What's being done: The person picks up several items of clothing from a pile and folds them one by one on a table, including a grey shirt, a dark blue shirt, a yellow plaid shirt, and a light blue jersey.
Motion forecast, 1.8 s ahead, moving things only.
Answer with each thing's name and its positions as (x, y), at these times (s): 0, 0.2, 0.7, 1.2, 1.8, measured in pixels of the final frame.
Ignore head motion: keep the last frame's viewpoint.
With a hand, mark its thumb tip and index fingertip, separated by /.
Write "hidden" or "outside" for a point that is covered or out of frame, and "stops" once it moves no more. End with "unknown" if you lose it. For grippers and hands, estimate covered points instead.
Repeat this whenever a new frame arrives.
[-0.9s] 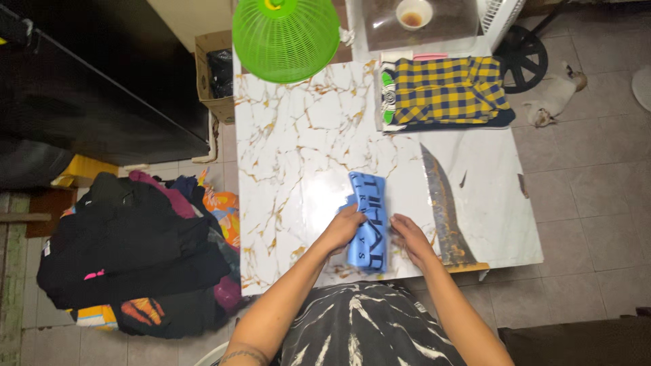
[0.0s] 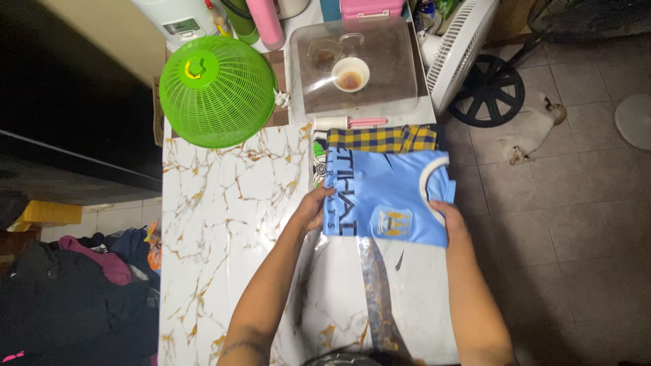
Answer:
light blue jersey: (389, 196) (382, 170) (377, 168) (374, 166) hidden
left hand: (333, 190)/(341, 174) (328, 171)/(335, 161) (319, 194)/(309, 178) (269, 278)/(278, 275) outside
right hand: (435, 202)/(424, 199) (426, 173)/(421, 171) (415, 175)/(427, 163) (305, 281)/(308, 262) outside/(91, 361)

